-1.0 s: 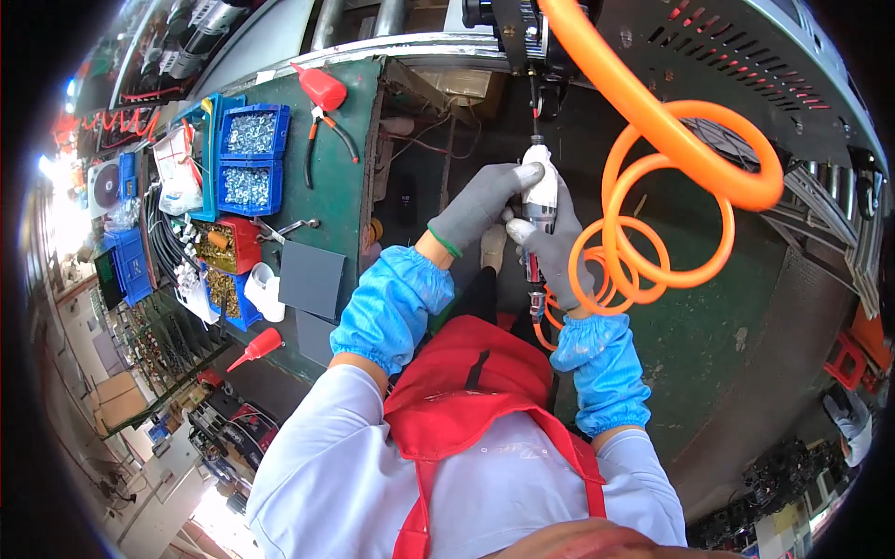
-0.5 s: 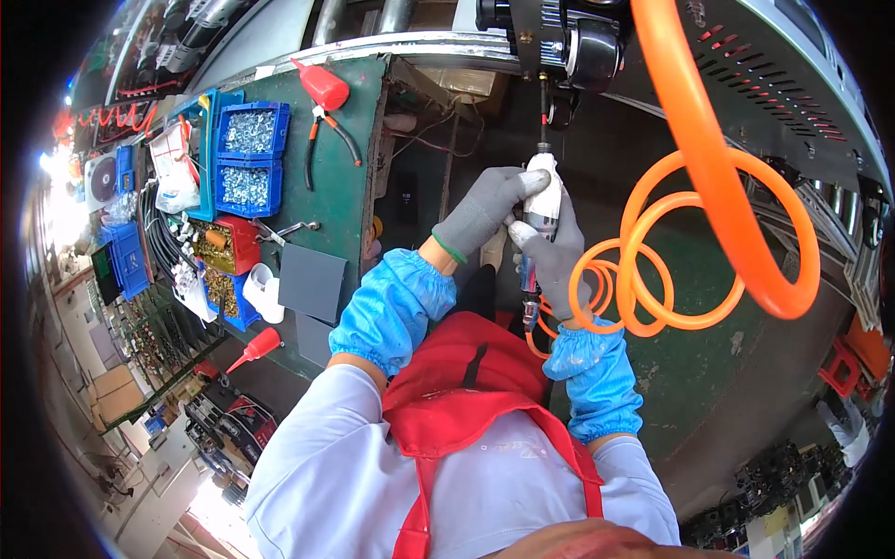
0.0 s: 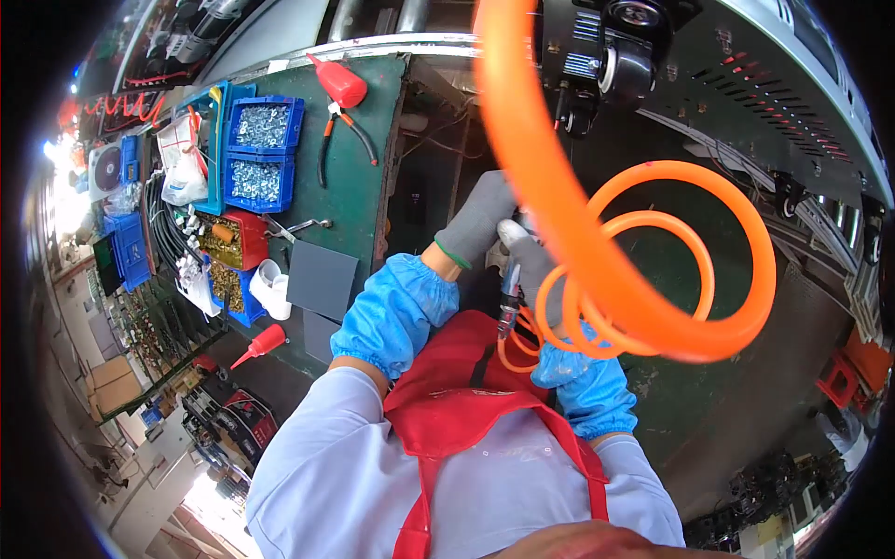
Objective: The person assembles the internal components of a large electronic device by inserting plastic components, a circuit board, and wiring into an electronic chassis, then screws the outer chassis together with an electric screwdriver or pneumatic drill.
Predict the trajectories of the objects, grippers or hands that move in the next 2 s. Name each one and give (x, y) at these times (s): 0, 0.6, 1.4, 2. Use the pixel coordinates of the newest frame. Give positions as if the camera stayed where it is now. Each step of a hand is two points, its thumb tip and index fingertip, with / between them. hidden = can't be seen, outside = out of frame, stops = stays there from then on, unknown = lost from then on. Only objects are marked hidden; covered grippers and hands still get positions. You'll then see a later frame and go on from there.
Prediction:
white pneumatic screwdriver with orange hose: (526, 224) (560, 205) (610, 245) (619, 169)
left hand: (542, 184)/(546, 198) (558, 179)/(563, 195) (511, 103)/(526, 115) (592, 103)/(573, 106)
right hand: (513, 228)/(547, 174) (523, 230)/(559, 181) (607, 272)/(607, 252) (620, 188)/(624, 161)

